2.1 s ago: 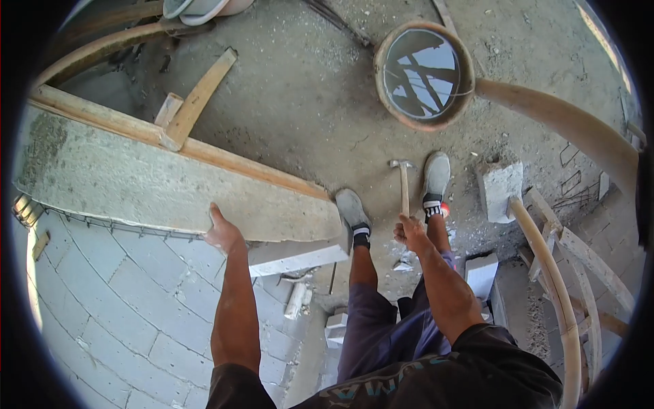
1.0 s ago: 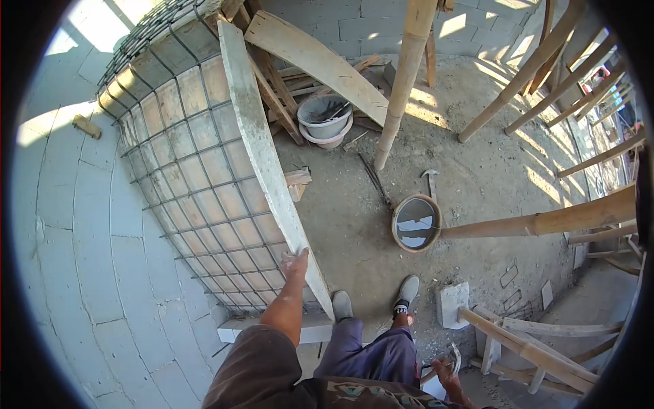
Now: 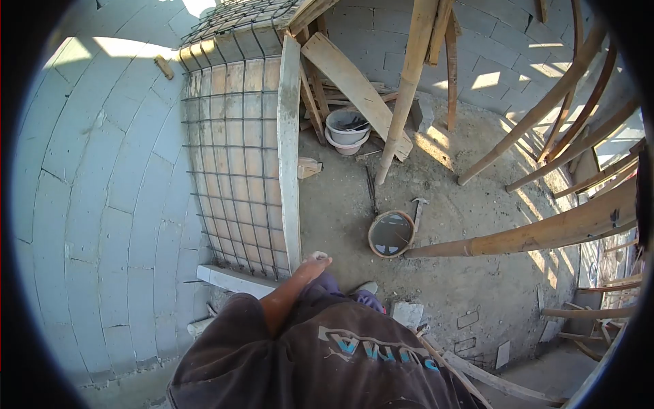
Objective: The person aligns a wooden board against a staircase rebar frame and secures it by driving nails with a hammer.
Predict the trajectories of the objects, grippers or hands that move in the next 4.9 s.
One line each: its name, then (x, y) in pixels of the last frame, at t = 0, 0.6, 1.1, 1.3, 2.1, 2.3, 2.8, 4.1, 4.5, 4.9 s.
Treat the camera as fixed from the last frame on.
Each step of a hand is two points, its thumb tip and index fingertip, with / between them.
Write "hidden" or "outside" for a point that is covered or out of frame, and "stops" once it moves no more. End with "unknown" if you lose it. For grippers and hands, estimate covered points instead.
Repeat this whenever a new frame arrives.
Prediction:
claw hammer with wooden handle: hidden hidden (389, 264) (381, 274) (341, 296) (326, 300) (300, 325) hidden hidden hidden
left hand: (328, 261)/(323, 260) (304, 261)/(300, 262) (301, 181)/(299, 185) (297, 190)/(294, 194) (328, 165)/(326, 168) (340, 181)/(337, 183) (349, 219)/(343, 215) (406, 298)/(401, 292) (404, 325)/(402, 315) (414, 340)/(413, 328)
right hand: (399, 338)/(405, 340) (398, 309)/(402, 309) (374, 265)/(377, 265) (368, 275)/(369, 273) (328, 284)/(327, 285) (317, 291)/(314, 291) (301, 315)/(293, 312) (334, 292)/(329, 288) (361, 323)/(356, 320) (349, 356)/(344, 355)

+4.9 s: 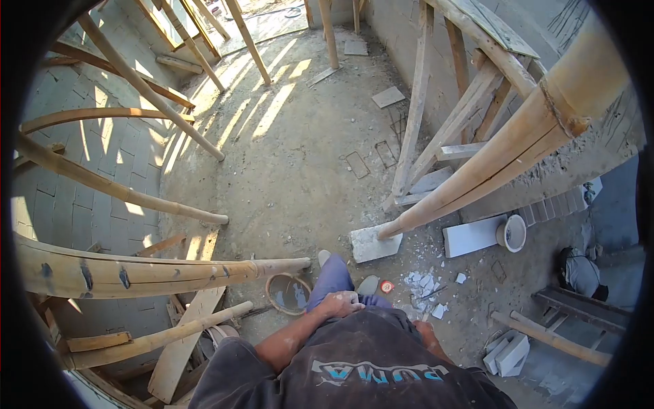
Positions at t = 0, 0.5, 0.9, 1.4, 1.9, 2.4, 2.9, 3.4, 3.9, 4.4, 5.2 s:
claw hammer with wooden handle: hidden hidden hidden hidden (287, 89) (245, 146) (222, 158) (186, 193) (190, 216) (180, 224) (174, 275)
left hand: (363, 307)/(352, 306) (340, 235)/(333, 242) (277, 197)/(277, 206) (269, 219)/(274, 228) (273, 191)/(280, 198) (273, 208)/(284, 212) (273, 223)/(283, 222) (236, 231)/(246, 229) (217, 272)/(229, 271) (145, 331)/(153, 352) (151, 346)/(168, 360)
right hand: (410, 325)/(411, 326) (381, 256)/(382, 258) (367, 207)/(369, 210) (299, 157)/(303, 157) (290, 96)/(291, 94) (256, 147)/(257, 146) (228, 161)/(232, 156) (193, 191)/(194, 191) (197, 211)/(197, 209) (185, 229)/(185, 226) (175, 277)/(175, 273)

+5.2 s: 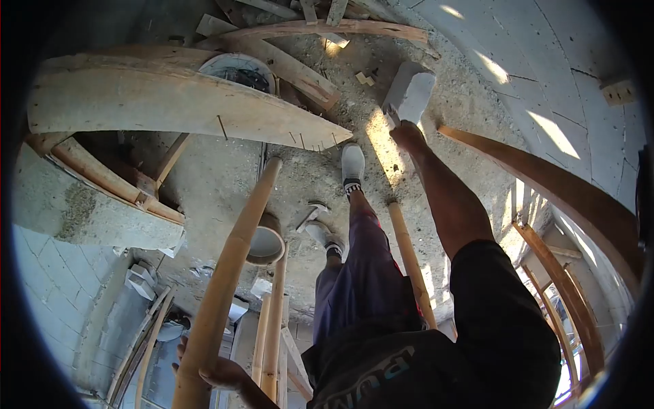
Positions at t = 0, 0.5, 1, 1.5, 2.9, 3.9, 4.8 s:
claw hammer with wooden handle: (398, 127) (330, 48) (331, 22) (368, 135) (305, 401) outside outside
short flat wood scrap: (336, 11) (336, 11) (337, 7) (334, 110) (289, 408) outside (267, 405)
left hand: (197, 377)/(174, 357) (172, 307)/(155, 303) (170, 256)/(155, 259) (179, 338)/(165, 330) (282, 406)/(275, 392) outside/(257, 406) (260, 405)/(252, 397)
right hand: (392, 130)/(399, 129) (330, 53)/(332, 47) (324, 25)/(329, 19) (359, 109)/(353, 109) (286, 400)/(287, 395) outside (259, 408)/(264, 408)

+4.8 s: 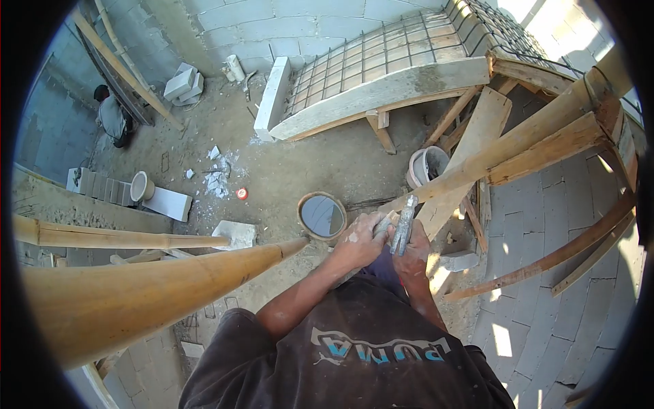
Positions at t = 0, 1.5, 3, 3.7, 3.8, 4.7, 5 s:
claw hammer with wooden handle: (403, 229) (429, 140) (332, 77) (345, 109) (349, 122) (287, 166) (273, 142)
short flat wood scrap: (370, 243) (410, 135) (275, 71) (302, 87) (313, 81) (347, 113) (332, 119)
left hand: (386, 231)/(383, 219) (413, 138)/(408, 131) (274, 64)/(275, 64) (298, 83)/(297, 83) (311, 78)/(310, 76) (357, 115)/(366, 117) (344, 124)/(355, 125)
right hand: (391, 227)/(401, 232) (420, 134)/(425, 138) (323, 72)/(326, 76) (355, 97)/(356, 99) (363, 111)/(362, 113) (307, 171)/(305, 171) (290, 149)/(288, 149)

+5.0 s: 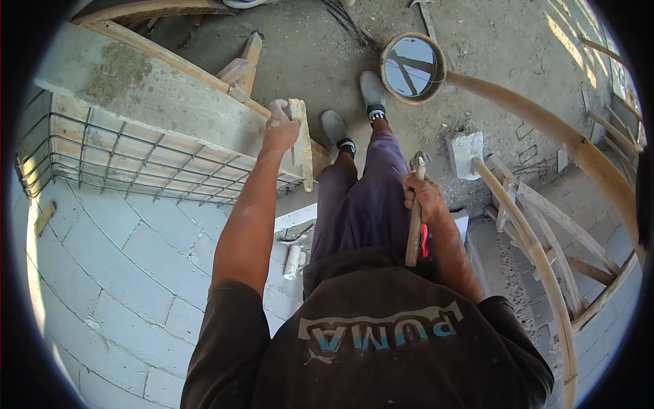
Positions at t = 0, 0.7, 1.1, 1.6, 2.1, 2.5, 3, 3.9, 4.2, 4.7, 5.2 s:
claw hammer with wooden handle: (416, 210) (395, 178) (376, 162) (357, 158) (328, 154) (320, 154) (346, 139) (328, 154) (336, 152) (346, 140) (335, 151)
short flat wood scrap: (301, 143) (312, 148) (312, 150) (312, 151) (312, 152) (308, 156) (312, 152) stops
thin metal nail: hidden (379, 161) (362, 145) hidden hidden hidden hidden hidden hidden hidden hidden
left hand: (295, 120)/(281, 104) (312, 137)/(310, 128) (316, 142)/(313, 131) (314, 144)/(312, 136) (314, 143)/(314, 137) (313, 141)/(311, 136) (318, 140)/(314, 139) (315, 140)/(312, 138) (316, 146)/(315, 135) stops
right hand: (406, 178)/(408, 179) (384, 164)/(386, 166) (367, 148)/(369, 150) (349, 144)/(351, 145) (324, 147)/(320, 144) (316, 145)/(313, 142) (347, 122)/(343, 130) (323, 151)/(323, 158) (332, 149)/(332, 155) (337, 140)/(336, 146) (328, 149)/(330, 157)

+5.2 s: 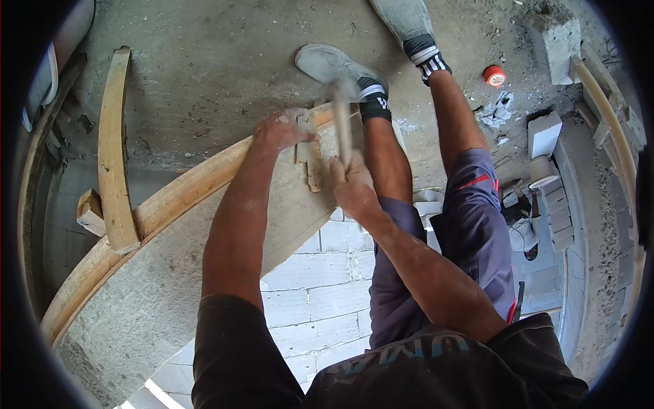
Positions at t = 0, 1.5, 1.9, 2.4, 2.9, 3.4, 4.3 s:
claw hammer with wooden handle: (345, 148) (355, 164) (337, 157) (348, 135) (398, 131) (404, 156) (356, 189)
short flat wood scrap: (310, 152) (316, 163) (311, 147) (312, 147) (307, 134) (304, 155) (298, 160)
left hand: (314, 139)/(298, 114) (326, 135)/(295, 103) (320, 151)/(288, 129) (317, 149)/(289, 126) (324, 149)/(298, 125) (358, 209)/(362, 222) (314, 185)/(339, 198)
right hand: (331, 157)/(342, 159) (344, 162)/(349, 172) (331, 168)/(336, 174) (334, 157)/(340, 165) (388, 143)/(391, 153) (395, 170)/(404, 176) (353, 210)/(365, 209)

